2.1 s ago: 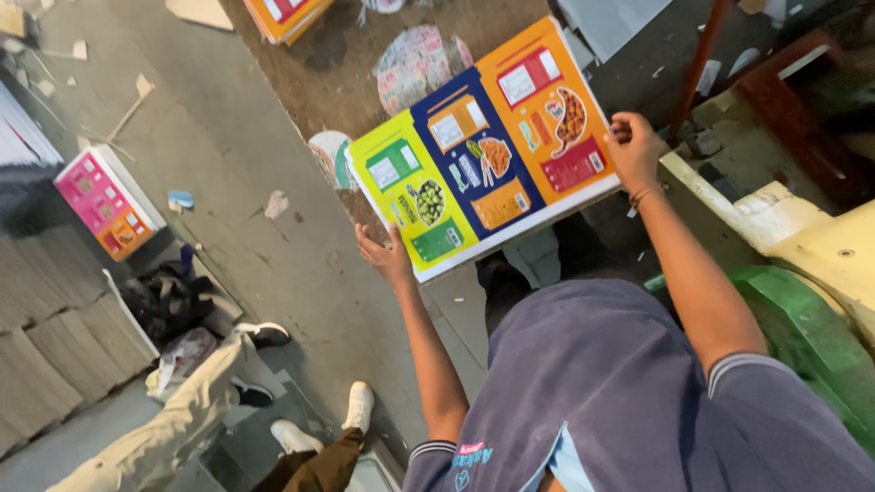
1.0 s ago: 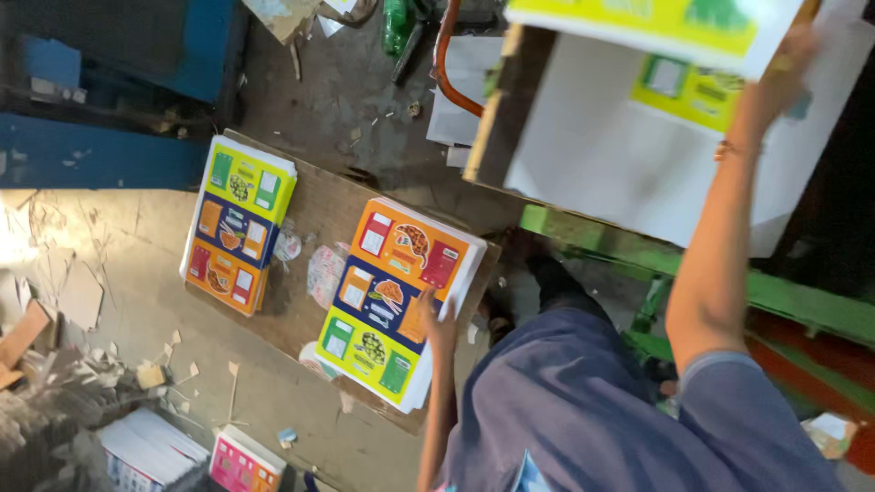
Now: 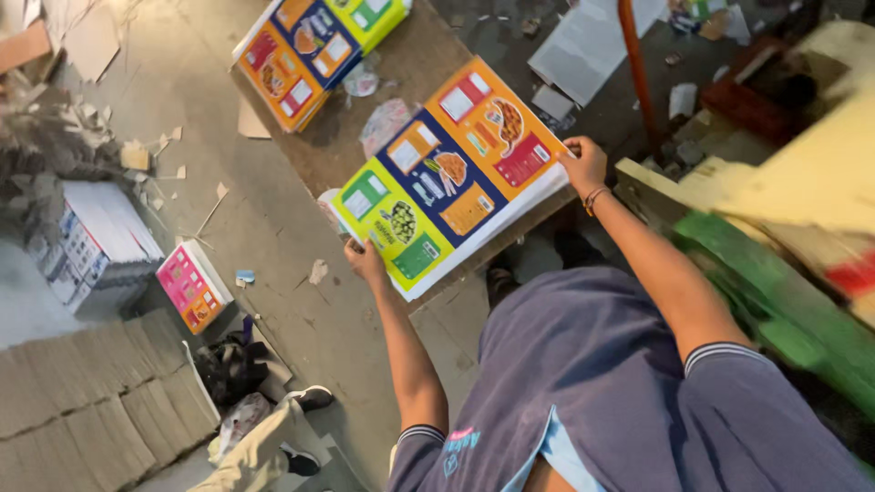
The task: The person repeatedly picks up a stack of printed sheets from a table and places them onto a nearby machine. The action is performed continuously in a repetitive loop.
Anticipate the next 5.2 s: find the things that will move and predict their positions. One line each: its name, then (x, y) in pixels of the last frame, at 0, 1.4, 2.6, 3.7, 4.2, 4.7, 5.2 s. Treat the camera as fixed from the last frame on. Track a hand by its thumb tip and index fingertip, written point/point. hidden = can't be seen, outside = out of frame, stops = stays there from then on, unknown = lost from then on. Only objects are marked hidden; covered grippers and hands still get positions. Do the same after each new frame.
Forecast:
printed packaging sheet: hidden outside (443, 186) (444, 184) (444, 184) hidden hidden
printed packaging sheet: hidden hidden hidden outside (555, 119) (434, 188) (440, 180)
left hand: (363, 227)/(348, 225) (634, 200)/(629, 173) (389, 256)/(368, 255) (613, 190)/(601, 162) (439, 185)/(428, 171) (363, 259)/(347, 258) (382, 233)/(353, 232)
right hand: (548, 140)/(558, 130) (851, 111)/outside (544, 172)/(557, 155) outside (659, 206)/(635, 212) (542, 147)/(544, 146) (544, 148)/(549, 144)

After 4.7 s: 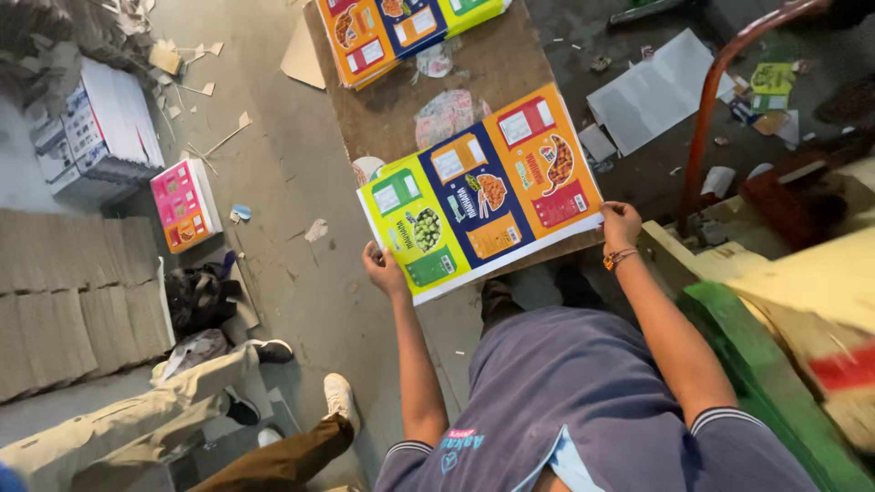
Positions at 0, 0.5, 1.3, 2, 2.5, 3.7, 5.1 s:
printed packaging sheet: hidden hidden outside (855, 279) (563, 194) (494, 220) (503, 194)
left hand: (384, 240)/(368, 233) (412, 220)/(384, 210) (652, 250)/(657, 231) (676, 260)/(682, 242) (441, 224)/(445, 212) (436, 261)/(416, 252) (436, 290)/(401, 253)
right hand: (601, 190)/(602, 190) (602, 192)/(608, 190) outside (689, 273)/(701, 259) (622, 262)/(648, 241) (592, 221)/(603, 216) (584, 243)/(610, 209)

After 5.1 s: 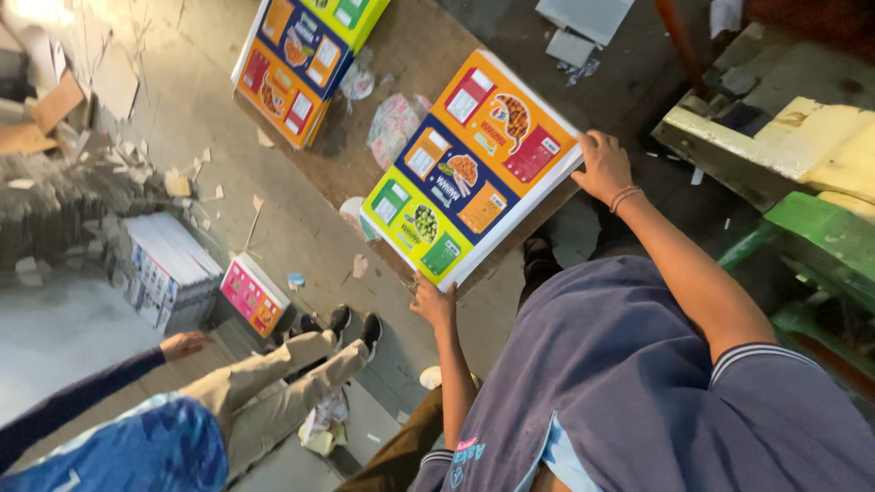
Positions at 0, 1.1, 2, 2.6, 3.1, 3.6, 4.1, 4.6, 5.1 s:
printed packaging sheet: (465, 171) (490, 179) (490, 179) hidden hidden hidden hidden hidden hidden
printed packaging sheet: hidden outside (442, 114) (470, 166) (451, 174) (451, 174) (451, 174) (451, 174) hidden
printed packaging sheet: hidden hidden hidden hidden hidden outside outside (483, 159) (470, 168)
left hand: (458, 280)/(411, 264) (722, 147)/(722, 124) (432, 242)/(442, 237) (433, 255)/(430, 251) (475, 223)/(462, 220) (551, 182)/(546, 173) (561, 238)/(560, 210) (418, 270)/(430, 255) (420, 263)/(412, 275)
right hand: (569, 172)/(576, 128) outside (582, 184)/(599, 133) (565, 202)/(570, 171) (766, 342)/(820, 297) outside (576, 226)/(613, 161) (502, 295)/(493, 271) (519, 281)/(515, 250)

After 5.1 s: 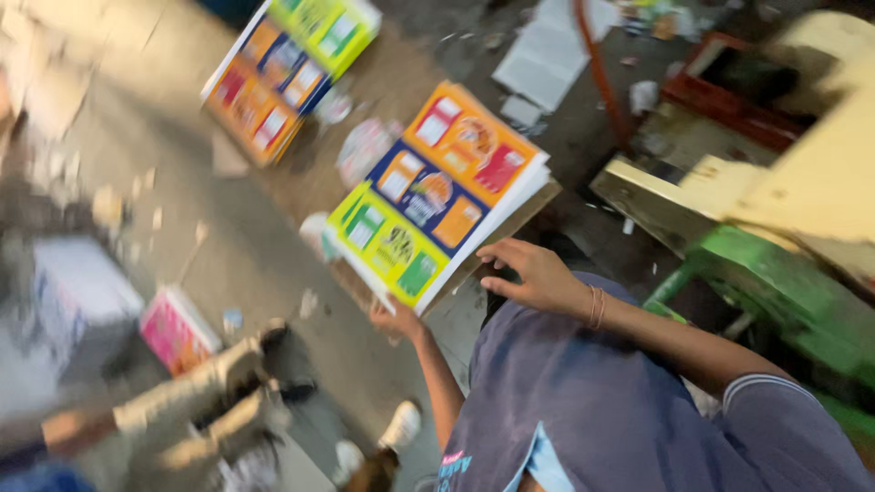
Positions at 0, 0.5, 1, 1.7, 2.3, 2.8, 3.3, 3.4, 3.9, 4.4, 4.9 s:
printed packaging sheet: (435, 198) (415, 204) (415, 204) (415, 204) (415, 204) hidden hidden hidden hidden hidden hidden
printed packaging sheet: hidden outside outside (468, 112) (458, 188) (437, 201) (433, 203) (429, 203) (430, 200) (433, 201) (416, 205)
left hand: (382, 283)/(373, 297) (505, 223)/(498, 217) (504, 234)/(496, 226) (498, 285)/(489, 240) (429, 289)/(433, 286) (402, 289)/(402, 289) (429, 284)/(375, 297) (431, 287)/(376, 297) (423, 306)/(385, 301) (425, 308)/(391, 302) (422, 310)/(381, 289)
right hand: (487, 284)/(483, 255) (801, 269)/(775, 254) (837, 138)/outside (506, 240)/(518, 176) (513, 233)/(510, 208) (512, 186)/(533, 134) (506, 176)/(527, 141) (504, 185)/(521, 151) (538, 192)/(530, 150) (533, 198)/(539, 168) (538, 240)/(546, 196)

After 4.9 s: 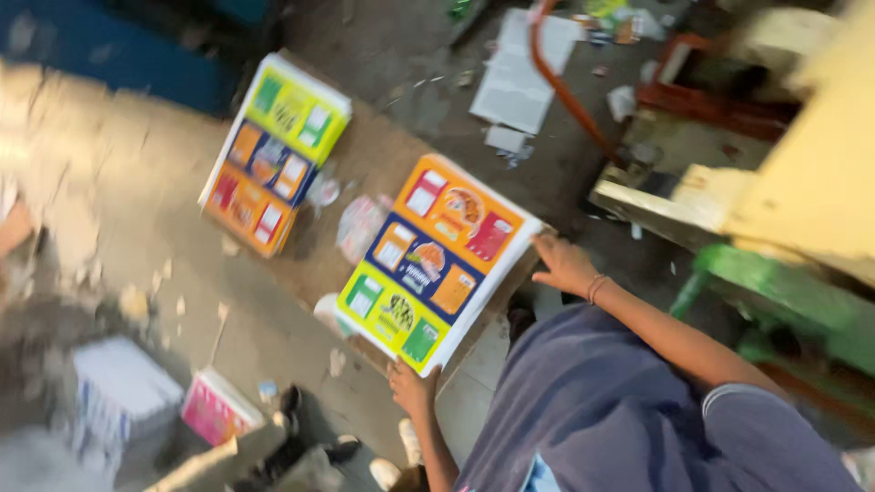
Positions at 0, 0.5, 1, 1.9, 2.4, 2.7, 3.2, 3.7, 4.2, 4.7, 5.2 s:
printed packaging sheet: hidden outside outside (446, 258) (437, 255) (429, 263) (419, 270) (419, 270) (419, 270) (419, 270) hidden
printed packaging sheet: hidden hidden hidden hidden hidden hidden outside (707, 147) (443, 218) (423, 274) (406, 276)
left hand: (441, 366)/(398, 352) (570, 280)/(567, 240) (538, 309)/(525, 276) (434, 356)/(440, 338) (429, 361)/(429, 355) (414, 361)/(413, 357) (411, 314)/(392, 312) (596, 307)/(582, 276) (501, 333)/(457, 334) (435, 361)/(422, 347) (413, 361)/(392, 355)
right hand: (535, 279)/(532, 237) (789, 211)/(865, 152) (862, 141)/outside (494, 343)/(482, 314) (507, 327)/(498, 301) (555, 319)/(555, 284) outside (652, 250)/(692, 223) (496, 332)/(505, 266) (491, 342)/(479, 316) (698, 253)/(746, 225)

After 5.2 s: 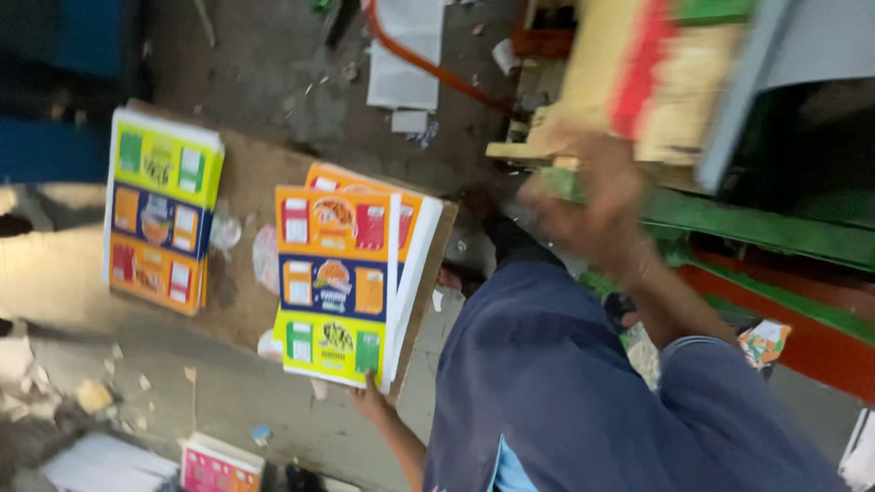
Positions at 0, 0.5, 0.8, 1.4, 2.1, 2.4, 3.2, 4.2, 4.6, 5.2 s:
printed packaging sheet: (820, 38) outside (502, 85) (331, 272) (346, 284) (346, 284) (346, 284) hidden hidden hidden
printed packaging sheet: hidden hidden hidden hidden hidden outside (478, 98) (364, 278) (351, 276) (343, 278)
left hand: (366, 362)/(346, 364) (366, 300)/(345, 298) (484, 271)/(452, 239) (347, 365)/(341, 369) (372, 319)/(352, 322) (426, 253)/(405, 236) (483, 250)/(469, 224) (343, 374)/(326, 395) (309, 216)/(281, 222) (416, 264)/(402, 254)
right hand: (537, 186)/(564, 148) (689, 26)/outside (506, 201)/(545, 137) (420, 267)/(415, 247) (445, 271)/(440, 244) (675, 186)/(739, 135) (476, 248)/(513, 184) (435, 271)/(456, 256) (383, 255)/(385, 258) (678, 26)/outside

